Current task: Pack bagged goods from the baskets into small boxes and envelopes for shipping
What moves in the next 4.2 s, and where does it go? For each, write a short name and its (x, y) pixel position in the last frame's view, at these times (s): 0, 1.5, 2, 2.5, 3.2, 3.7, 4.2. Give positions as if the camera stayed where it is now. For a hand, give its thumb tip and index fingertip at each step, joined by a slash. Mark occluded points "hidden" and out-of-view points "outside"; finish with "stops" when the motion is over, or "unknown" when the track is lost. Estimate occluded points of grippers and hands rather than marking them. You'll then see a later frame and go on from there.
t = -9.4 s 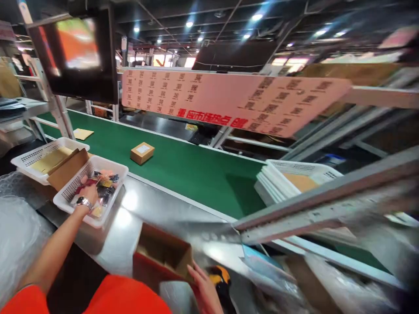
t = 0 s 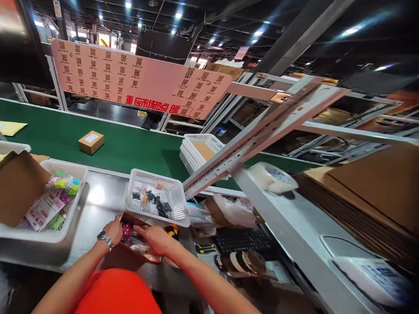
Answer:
small open cardboard box: (134, 245) (133, 251) (145, 246) (142, 249) (143, 249) (142, 246) (135, 241)
bunch of black, white and orange bagged goods: (152, 201) (149, 199) (145, 205) (150, 201) (139, 206) (149, 201) (134, 234)
left hand: (120, 224)/(119, 217) (146, 258)/(144, 255) (128, 231)/(127, 219) (119, 229)/(116, 221) (120, 229)/(120, 222) (119, 229)/(120, 220) (118, 231)/(120, 217)
right hand: (148, 247)/(135, 229) (155, 201)/(155, 192) (149, 205)/(146, 202) (154, 198)/(152, 194) (137, 211)/(135, 200) (150, 199)/(149, 197) (140, 247)/(135, 232)

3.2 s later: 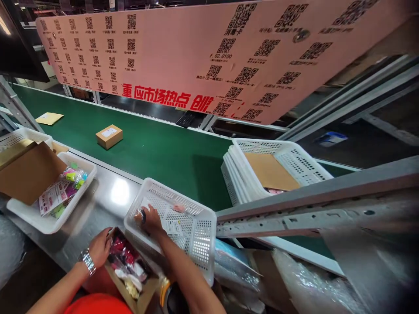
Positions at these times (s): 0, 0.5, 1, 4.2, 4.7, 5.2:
small open cardboard box: (129, 271) (128, 268) (122, 258) (129, 267) (128, 261) (128, 259)
bunch of black, white and orange bagged goods: (144, 216) (153, 217) (119, 252) (127, 259) stops
small clear bag with pink item: (179, 208) (179, 208) (179, 208) (172, 200) (170, 202) (168, 200)
left hand: (109, 238)/(114, 228) (108, 237)/(114, 227) (108, 239)/(115, 223) (112, 238)/(117, 224) (112, 247)/(117, 233) (113, 239)/(120, 234)
right hand: (140, 221)/(142, 208) (154, 216)/(155, 213) (119, 272)/(120, 250) (178, 207)/(180, 212) (175, 202)/(180, 203) (169, 197)/(171, 201)

